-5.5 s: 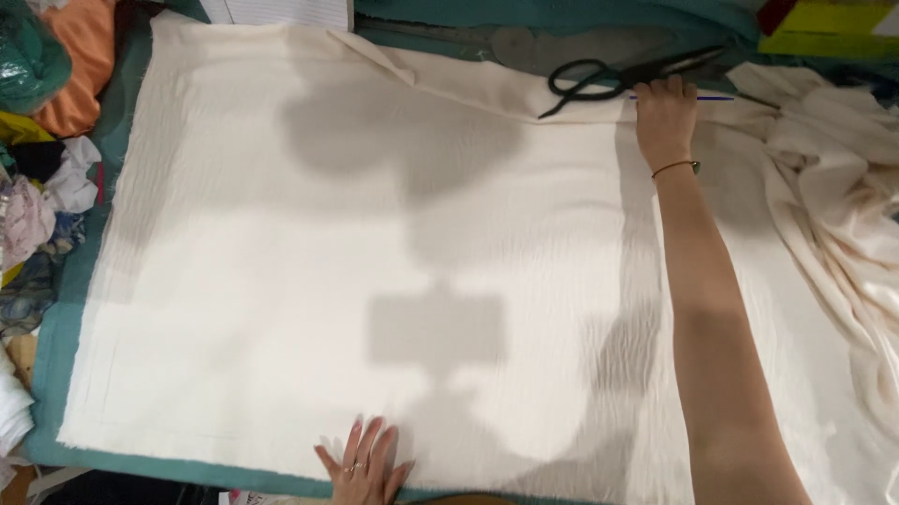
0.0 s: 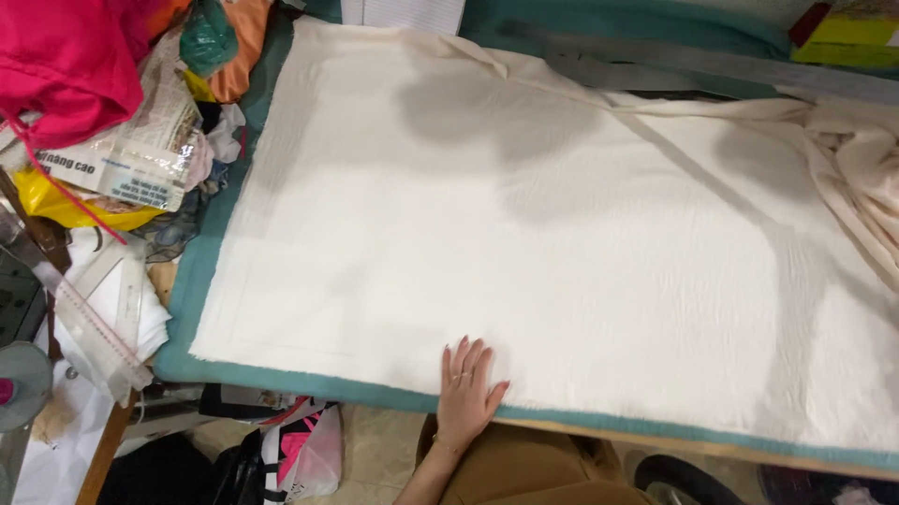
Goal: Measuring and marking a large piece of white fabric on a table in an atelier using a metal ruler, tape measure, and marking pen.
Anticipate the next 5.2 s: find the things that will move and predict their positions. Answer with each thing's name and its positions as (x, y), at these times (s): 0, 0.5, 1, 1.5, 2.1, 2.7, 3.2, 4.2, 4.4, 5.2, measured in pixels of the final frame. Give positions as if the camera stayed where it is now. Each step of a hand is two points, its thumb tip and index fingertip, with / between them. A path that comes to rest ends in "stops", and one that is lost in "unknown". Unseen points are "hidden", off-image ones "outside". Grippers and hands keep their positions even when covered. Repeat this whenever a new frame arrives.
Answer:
blue marking pen: hidden hidden hidden (682, 366) (670, 374) (665, 382) (653, 379) (769, 398) (776, 387) (831, 385)
long metal ruler: hidden hidden hidden (530, 328) (517, 354) (498, 349) (500, 341) (509, 348) (489, 344) (540, 355)
left hand: (506, 382)/(484, 349) (482, 383)/(474, 354) (373, 354)/(380, 308) (391, 348)/(384, 332) (354, 343)/(319, 323) (325, 334)/(299, 312) (328, 333)/(310, 312) (433, 394)/(419, 373) (550, 425)/(539, 395) (604, 399)/(597, 382)

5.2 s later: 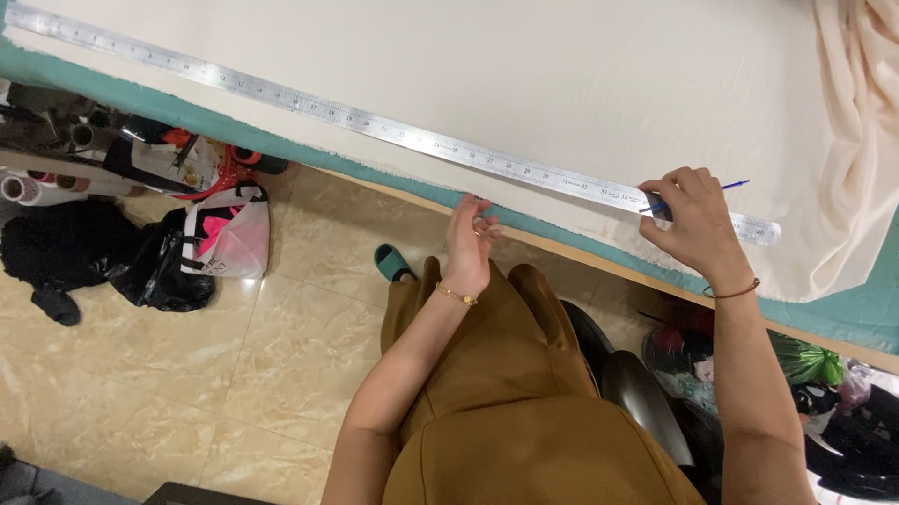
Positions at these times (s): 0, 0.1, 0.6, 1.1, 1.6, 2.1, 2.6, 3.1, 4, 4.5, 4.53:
blue marking pen: (694, 196) (695, 201) (697, 195) (697, 195) (705, 197) (704, 193) (712, 183) (704, 183) (688, 242) (617, 208) (606, 201)
long metal ruler: (400, 133) (403, 137) (404, 137) (403, 135) (423, 142) (426, 137) (427, 132) (424, 127) (417, 158) (372, 192) (371, 192)
large white fabric: (492, 84) (492, 84) (491, 91) (491, 88) (506, 96) (518, 92) (525, 91) (527, 89) (525, 89) (533, 101) (531, 101)
left hand: (470, 203)/(474, 192) (463, 197)/(467, 190) (490, 193)/(500, 205) (460, 178)/(470, 189) (531, 219)/(540, 224) (542, 223)/(548, 232) (553, 224)/(561, 221) (566, 215)/(565, 230) (521, 199)/(527, 195) (449, 224)/(477, 242) (449, 225)/(478, 243)
right hand: (647, 218)/(642, 194) (647, 220)/(643, 196) (645, 216)/(643, 192) (644, 217)/(645, 193) (650, 217)/(651, 193) (649, 213)/(651, 191) (647, 207)/(650, 181) (643, 196)/(646, 173) (628, 268)/(633, 240) (585, 202)/(568, 194) (577, 196)/(560, 189)

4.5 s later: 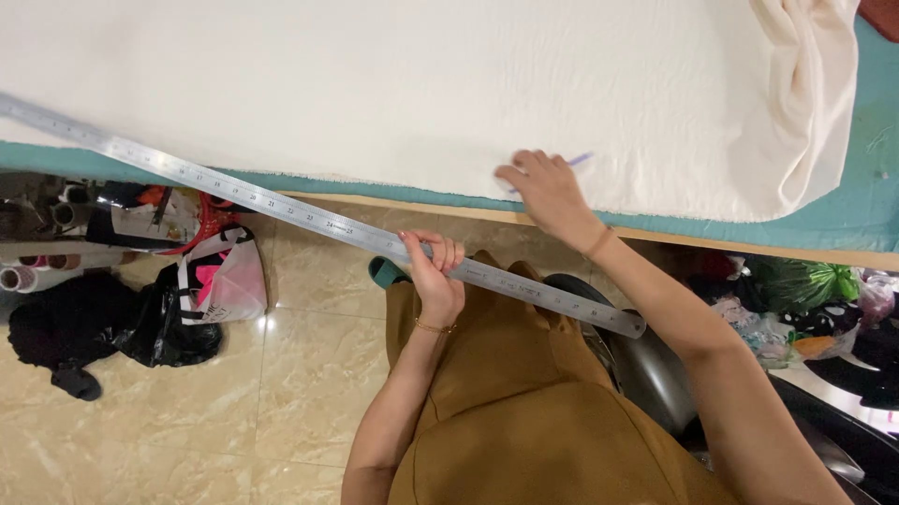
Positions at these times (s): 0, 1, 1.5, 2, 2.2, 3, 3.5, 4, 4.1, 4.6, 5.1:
blue marking pen: (551, 173) (663, 153) (543, 174) (545, 176) (595, 177) (674, 184) (564, 159) (663, 106) (613, 167) (506, 275) (590, 239)
long metal ruler: (312, 217) (314, 230) (302, 228) (295, 238) (314, 241) (308, 246) (299, 256) (280, 282) (280, 280) (302, 213) (488, 45)
large white fabric: (449, 91) (458, 88) (444, 85) (446, 88) (467, 86) (453, 85) (445, 84) (433, 85) (428, 71) stops
left hand: (399, 232)/(431, 243) (398, 233)/(431, 240) (396, 234)/(428, 242) (388, 236)/(420, 243) (390, 237)/(423, 242) (388, 241)/(422, 244) (380, 245)/(414, 248) (363, 262)/(397, 259) (369, 261)/(404, 259) (432, 258)/(463, 226) (538, 208)/(543, 188)
right hand: (522, 174)/(504, 171) (628, 152)/(610, 142) (514, 195)/(500, 175) (513, 195)/(499, 174) (550, 184)/(545, 165) (628, 173)/(636, 155) (545, 159)/(524, 139) (631, 95)/(620, 79) (582, 156)/(567, 148) (474, 282)/(481, 265) (564, 221)/(574, 221)

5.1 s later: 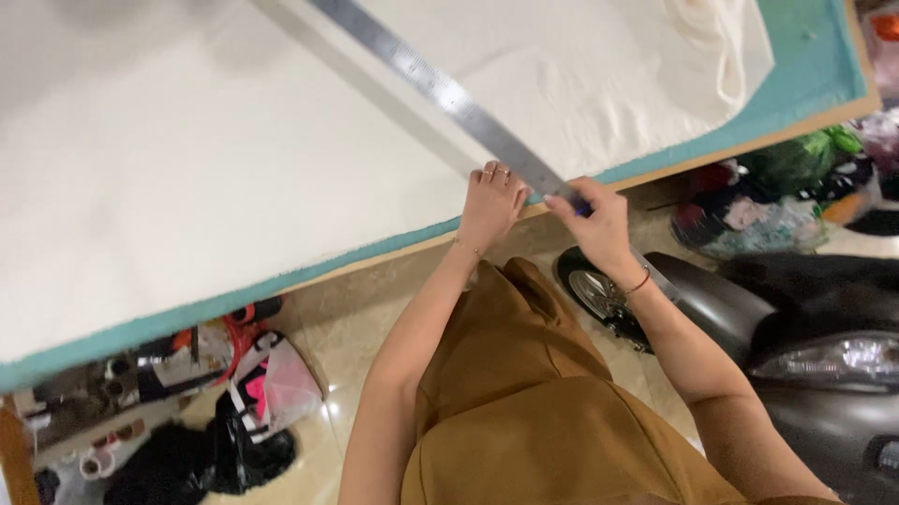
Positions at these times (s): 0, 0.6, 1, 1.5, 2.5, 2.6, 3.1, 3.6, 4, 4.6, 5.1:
blue marking pen: (582, 206) (688, 220) (726, 211) (703, 132) (480, 181) (477, 181) (461, 182) (464, 182) (469, 184) (475, 167) (473, 166)
long metal ruler: (414, 70) (617, 31) (650, 3) outside (318, 241) (315, 241) (312, 242) (304, 242) (299, 241) (308, 219) (313, 220)
left hand: (520, 194)/(517, 174) (568, 210)/(568, 161) (518, 132)/(488, 89) (554, 222)/(536, 171) (274, 258)/(261, 257) (274, 263)/(264, 262) (234, 273)/(187, 280) (216, 274)/(178, 276) (213, 271)/(176, 271) (216, 253)/(188, 251) (219, 261)/(190, 262)
right hand: (550, 199)/(559, 195) (660, 194)/(663, 203) (697, 188)/(700, 199) (650, 129)/(672, 121) (453, 218)/(438, 191) (448, 218)/(434, 192) (439, 219)/(424, 191) (440, 220)/(430, 191) (433, 209)/(426, 188) (431, 189)/(432, 170) (434, 191)/(430, 173)

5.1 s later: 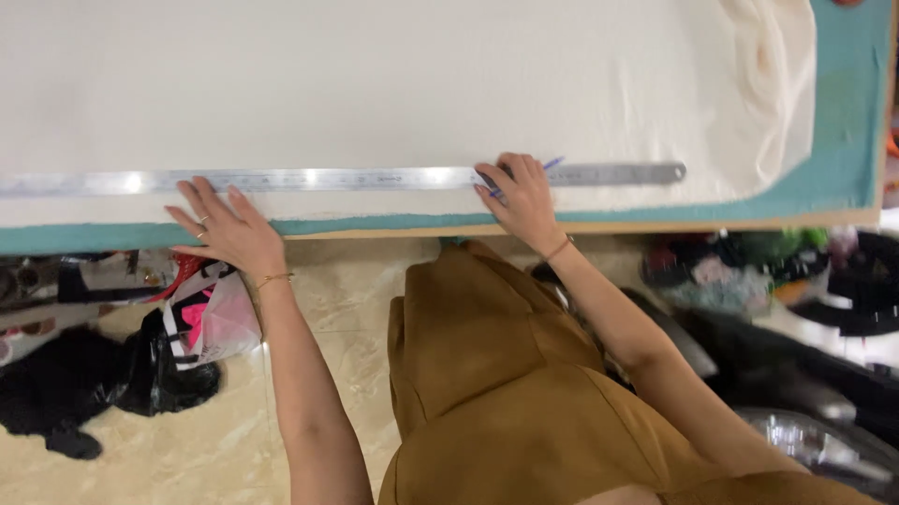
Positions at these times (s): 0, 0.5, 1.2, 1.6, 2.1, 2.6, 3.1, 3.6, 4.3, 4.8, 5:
blue marking pen: (527, 177) (433, 190) (213, 234) (162, 215) (164, 211) (157, 208) (75, 260) outside (56, 229) (100, 242) (102, 242)
long metal ruler: (344, 178) (326, 214) (250, 241) (219, 226) (195, 219) (173, 208) (171, 200) (199, 197) (198, 203) (271, 203) (290, 203)
left hand: (227, 189)/(192, 180) (223, 217)/(181, 206) (149, 264)/(119, 250) (48, 284)/(2, 271) outside outside outside/(34, 203) (65, 197)/(98, 207) (45, 200)/(78, 213) (169, 207)/(172, 206) (196, 203)/(217, 210)
right hand: (478, 189)/(481, 169) (396, 211)/(386, 194) (186, 261)/(171, 243) (130, 236)/(115, 206) (135, 225)/(123, 200) (133, 221)/(120, 196) (75, 244)/(87, 227) outside (51, 228)/(60, 227) (96, 242)/(106, 240) (97, 242)/(107, 238)

